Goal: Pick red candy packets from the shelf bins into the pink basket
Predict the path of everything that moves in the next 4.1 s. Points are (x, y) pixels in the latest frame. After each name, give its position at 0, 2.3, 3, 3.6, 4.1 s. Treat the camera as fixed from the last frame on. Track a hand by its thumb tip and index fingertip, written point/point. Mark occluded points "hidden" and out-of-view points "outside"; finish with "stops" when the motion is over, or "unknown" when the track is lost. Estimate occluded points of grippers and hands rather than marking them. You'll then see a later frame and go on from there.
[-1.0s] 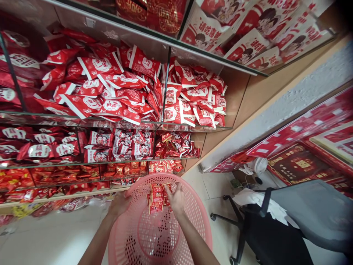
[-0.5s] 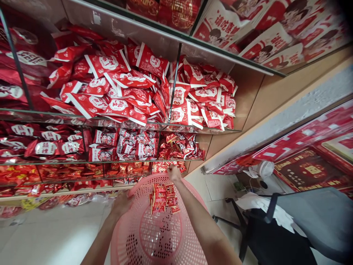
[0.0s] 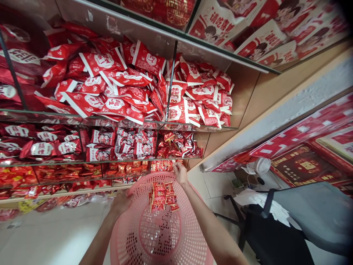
small red candy packet: (175, 166) (173, 196) (163, 182) (163, 183) hidden
right hand: (173, 165)/(173, 168) (173, 189)/(174, 195) (165, 182)/(162, 177) (163, 183)/(161, 181) (158, 196)/(153, 192)

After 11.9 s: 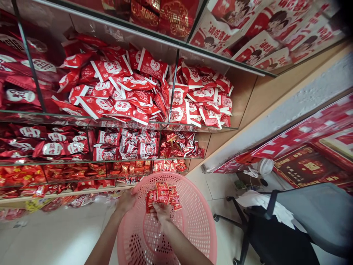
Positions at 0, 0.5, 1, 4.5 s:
right hand: (153, 199)/(155, 206) (180, 167)/(180, 166) (179, 159)/(181, 160) (155, 200)/(157, 197)

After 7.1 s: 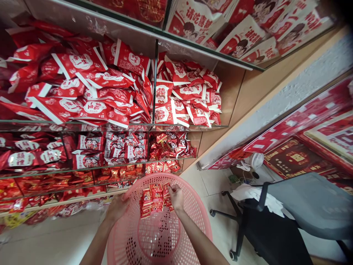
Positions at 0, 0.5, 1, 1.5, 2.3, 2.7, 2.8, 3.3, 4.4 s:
small red candy packet: hidden hidden hidden (175, 170) (158, 207) (159, 205) (160, 204) (164, 189) hidden
right hand: (168, 186)/(170, 190) (174, 168)/(176, 164) (175, 168)/(172, 170) (176, 169)/(175, 170) (157, 199)/(160, 202) unknown

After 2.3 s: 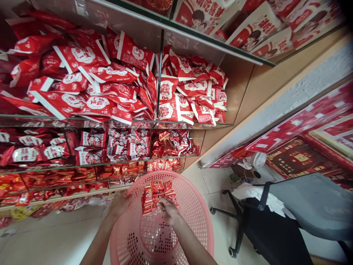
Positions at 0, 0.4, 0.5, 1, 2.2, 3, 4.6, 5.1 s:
small red candy packet: (159, 204) (161, 202) (161, 201) (165, 187) hidden hidden hidden hidden

